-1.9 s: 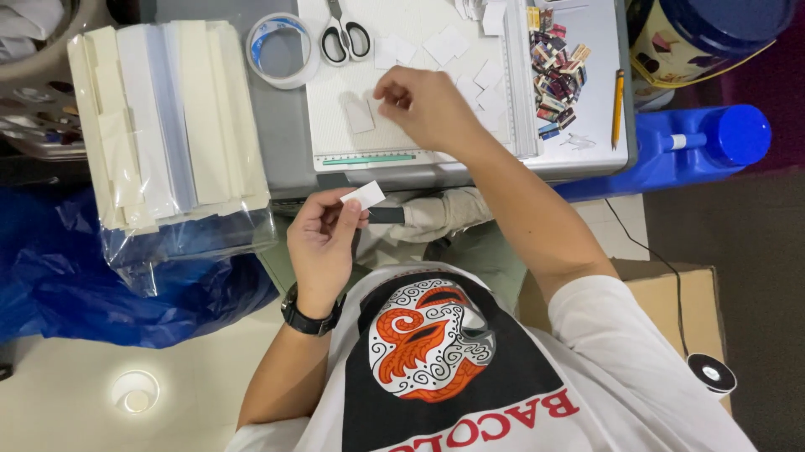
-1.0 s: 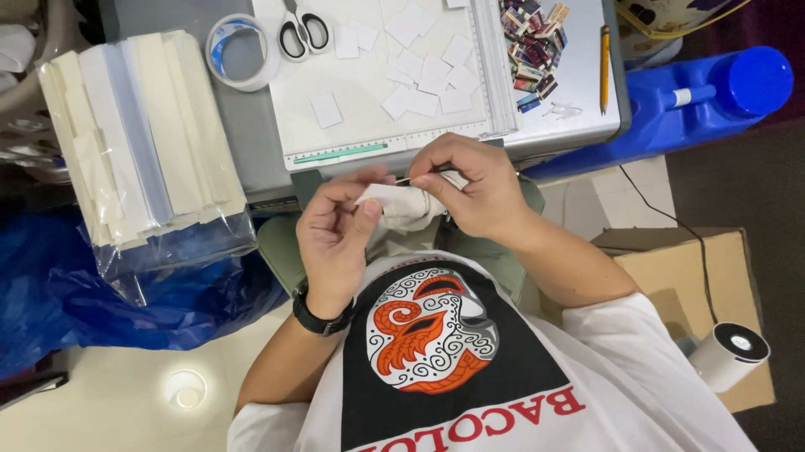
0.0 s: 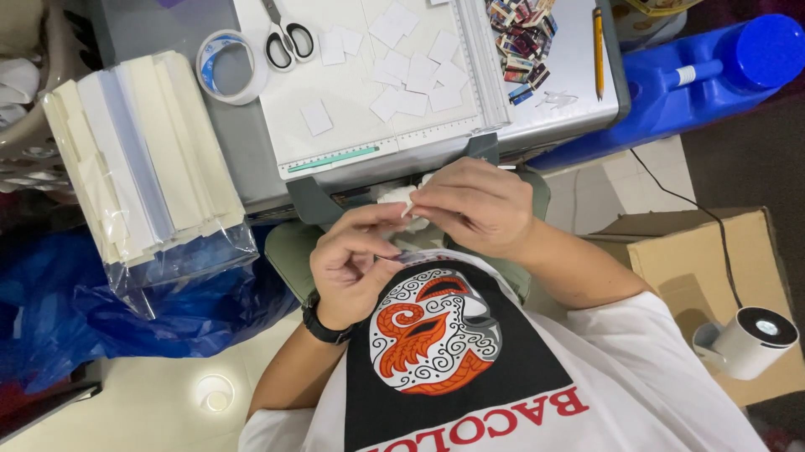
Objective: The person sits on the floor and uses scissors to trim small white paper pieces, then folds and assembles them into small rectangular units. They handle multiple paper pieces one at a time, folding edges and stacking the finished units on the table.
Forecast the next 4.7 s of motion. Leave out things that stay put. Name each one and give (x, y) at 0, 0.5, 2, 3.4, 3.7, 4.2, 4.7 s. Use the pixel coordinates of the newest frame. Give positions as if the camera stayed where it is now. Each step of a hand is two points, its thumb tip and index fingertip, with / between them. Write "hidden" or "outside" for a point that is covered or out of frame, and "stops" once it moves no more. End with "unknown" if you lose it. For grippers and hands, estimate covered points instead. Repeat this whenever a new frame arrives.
small white paper card: (400, 213) (379, 207) (399, 208) (430, 251) (431, 252) (426, 240) (428, 240)
thin white paper strip: (407, 208) (424, 208) (419, 216) hidden hidden hidden hidden
left hand: (403, 258)/(397, 248) (379, 218)/(363, 195) (397, 221)/(387, 207) (419, 261)/(436, 263) (437, 274)/(438, 273) (429, 262)/(427, 255) (433, 262)/(427, 255)
right hand: (415, 199)/(410, 197) (430, 200)/(426, 202) (426, 213)/(425, 213) (454, 268)/(454, 275) (452, 271)/(462, 281) (465, 254)/(444, 255) (466, 254)/(448, 261)

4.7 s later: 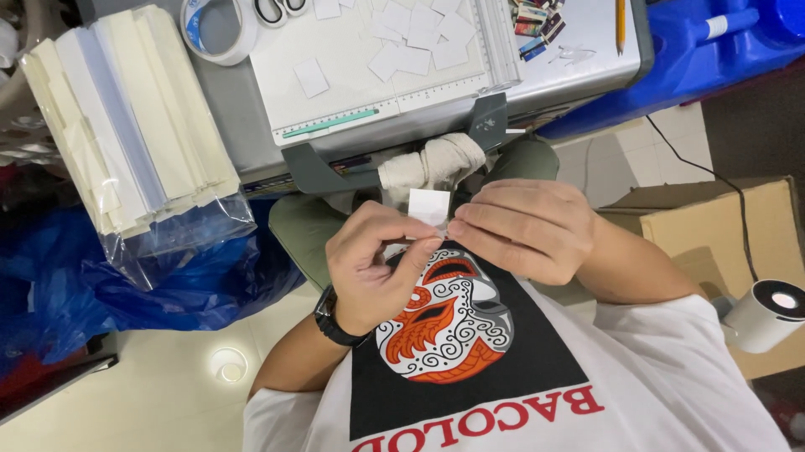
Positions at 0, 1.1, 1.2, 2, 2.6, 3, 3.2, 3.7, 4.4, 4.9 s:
small white paper card: (429, 208) (426, 209) (426, 209) (424, 204) (413, 199) (415, 195) (417, 199) (416, 184) (410, 178) (402, 180)
left hand: (435, 233)/(428, 225) (426, 229)/(421, 226) (426, 229)/(421, 226) (423, 223)/(417, 229) (411, 212)/(408, 218) (412, 207)/(409, 214) (424, 209)/(409, 212) (409, 193)/(409, 199) (411, 188)/(403, 189) (406, 194)/(401, 198)
right hand: (469, 223)/(450, 231) (438, 213)/(439, 211) (439, 211)/(440, 211) (440, 204)/(436, 206) (435, 212)/(444, 170) (428, 205)/(434, 172) (430, 200)/(436, 177) (426, 182)/(427, 167) (419, 176)/(422, 160) (406, 202)/(411, 183)

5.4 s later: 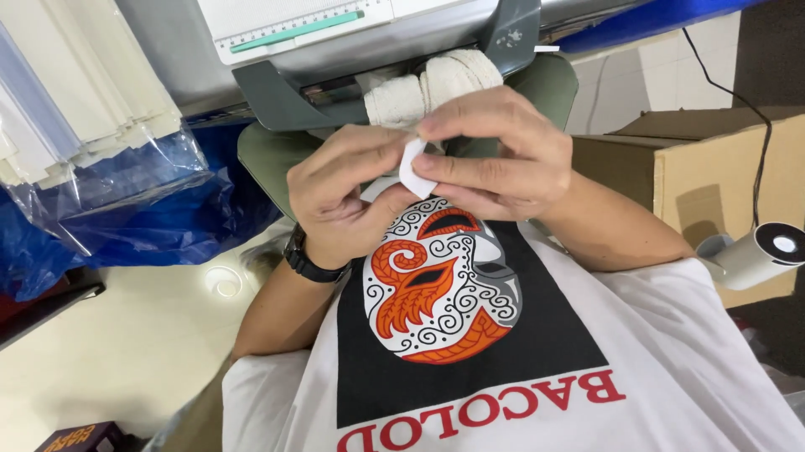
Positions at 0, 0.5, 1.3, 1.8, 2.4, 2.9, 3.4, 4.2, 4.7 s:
small white paper card: (415, 168) (427, 197) (429, 194) (405, 164) (400, 169) (360, 153) (326, 140) outside outside
yellow pencil: hidden hidden hidden hidden hidden (185, 367) outside stops
left hand: (419, 195)/(406, 152) (425, 191)/(427, 183) (423, 187)/(433, 181) (397, 172)/(398, 159) (403, 173)/(393, 153) (256, 184)/(254, 177) (261, 266)/(262, 256) (394, 75)/(370, 25) (365, 65)/(353, 39)
right hand: (435, 179)/(421, 157) (436, 181)/(430, 185) (436, 179)/(437, 183) unknown

